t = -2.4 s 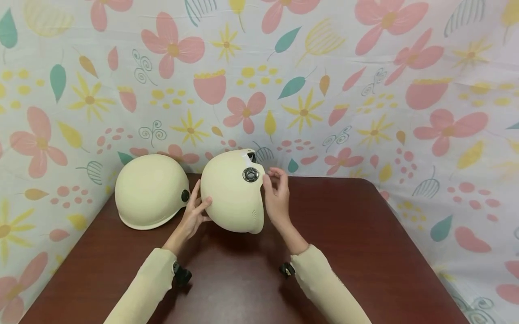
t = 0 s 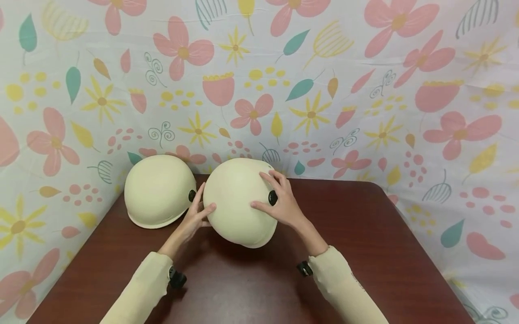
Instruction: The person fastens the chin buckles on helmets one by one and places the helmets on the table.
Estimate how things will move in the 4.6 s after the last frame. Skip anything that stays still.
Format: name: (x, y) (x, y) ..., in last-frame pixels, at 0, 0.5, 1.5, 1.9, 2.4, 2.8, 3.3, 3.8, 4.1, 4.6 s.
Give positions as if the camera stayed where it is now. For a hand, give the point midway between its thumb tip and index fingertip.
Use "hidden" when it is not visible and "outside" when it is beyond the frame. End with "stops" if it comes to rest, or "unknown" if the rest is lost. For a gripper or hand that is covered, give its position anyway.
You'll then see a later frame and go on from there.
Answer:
cream helmet: (241, 202) (242, 199) (245, 201) (248, 203) (251, 208) (253, 210) (256, 214) (257, 216) (258, 216) (266, 214)
left hand: (217, 193) (220, 197) (224, 197) (227, 195) (233, 197) (235, 199) (238, 202) (242, 205) (243, 205) (251, 203)
right hand: (264, 188) (266, 190) (270, 193) (275, 195) (278, 196) (280, 197) (283, 198) (285, 201) (286, 200) (293, 198)

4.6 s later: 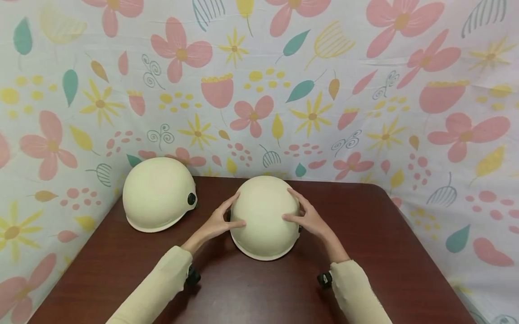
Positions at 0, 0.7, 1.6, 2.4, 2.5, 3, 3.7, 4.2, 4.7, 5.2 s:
cream helmet: (159, 194) (159, 194) (159, 194) (159, 194) (159, 194) (158, 194) (159, 194) (164, 199) (171, 209) (171, 209)
left hand: (250, 207) (257, 209) (196, 198) (153, 184) (150, 183) (136, 187) (145, 186) (150, 192) (153, 203) (150, 204)
right hand: (294, 201) (303, 197) (255, 181) (216, 184) (213, 185) (199, 187) (184, 184) (193, 190) (202, 198) (197, 184)

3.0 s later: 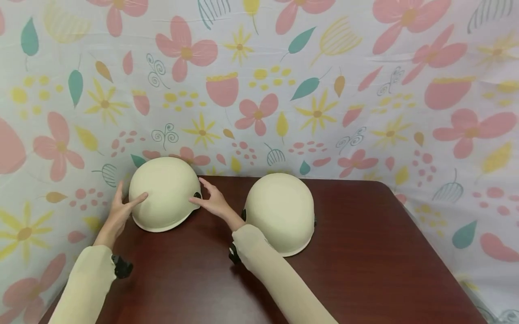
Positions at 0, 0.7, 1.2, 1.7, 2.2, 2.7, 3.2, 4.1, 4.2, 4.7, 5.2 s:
cream helmet: (165, 193) (166, 193) (171, 198) (178, 208) (178, 208) (177, 208) (176, 201) (176, 199) stops
left hand: (142, 186) (151, 185) (156, 191) (159, 202) (156, 204) (156, 204) (159, 191) (161, 187) (162, 186) (166, 184) (171, 186)
right hand: (204, 186) (190, 183) (199, 189) (208, 197) (203, 183) (197, 187) (205, 183) (209, 188) (211, 188) (212, 176) (201, 175)

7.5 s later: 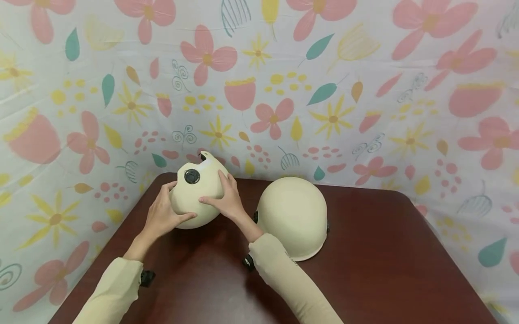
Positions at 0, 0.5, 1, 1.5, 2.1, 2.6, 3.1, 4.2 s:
left hand: (194, 198) (189, 194) (187, 199) (191, 200) (193, 202) (185, 202) (176, 196) (177, 205)
right hand: (219, 183) (220, 185) (226, 188) (226, 175) (221, 180) (226, 190) (231, 201) (237, 182)

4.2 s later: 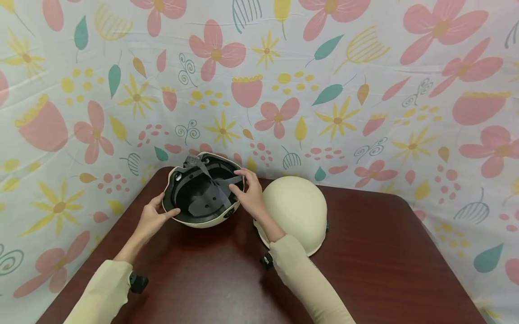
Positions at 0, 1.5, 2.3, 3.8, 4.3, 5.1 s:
cream helmet: (204, 191) (212, 197) (215, 200) stops
left hand: (179, 200) (190, 207) (185, 173) (196, 170) (196, 171) (205, 177)
right hand: (240, 179) (220, 170) (228, 175) (218, 184) (210, 186) (210, 182)

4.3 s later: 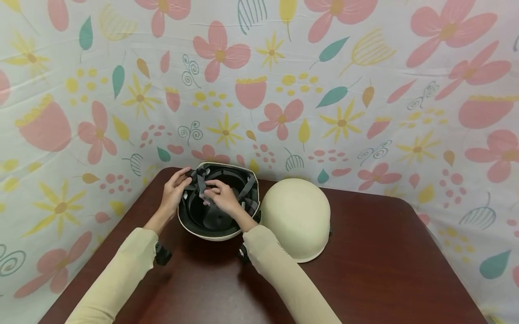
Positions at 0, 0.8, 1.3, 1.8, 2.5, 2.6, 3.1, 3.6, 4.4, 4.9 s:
left hand: (199, 172) (208, 178) (207, 180) (207, 174) (210, 179) (211, 180) (210, 183) (212, 190) (217, 203) (220, 201)
right hand: (213, 187) (213, 183) (213, 188) (217, 184) (221, 183) (222, 182) (220, 184) (221, 192) (223, 202) (223, 201)

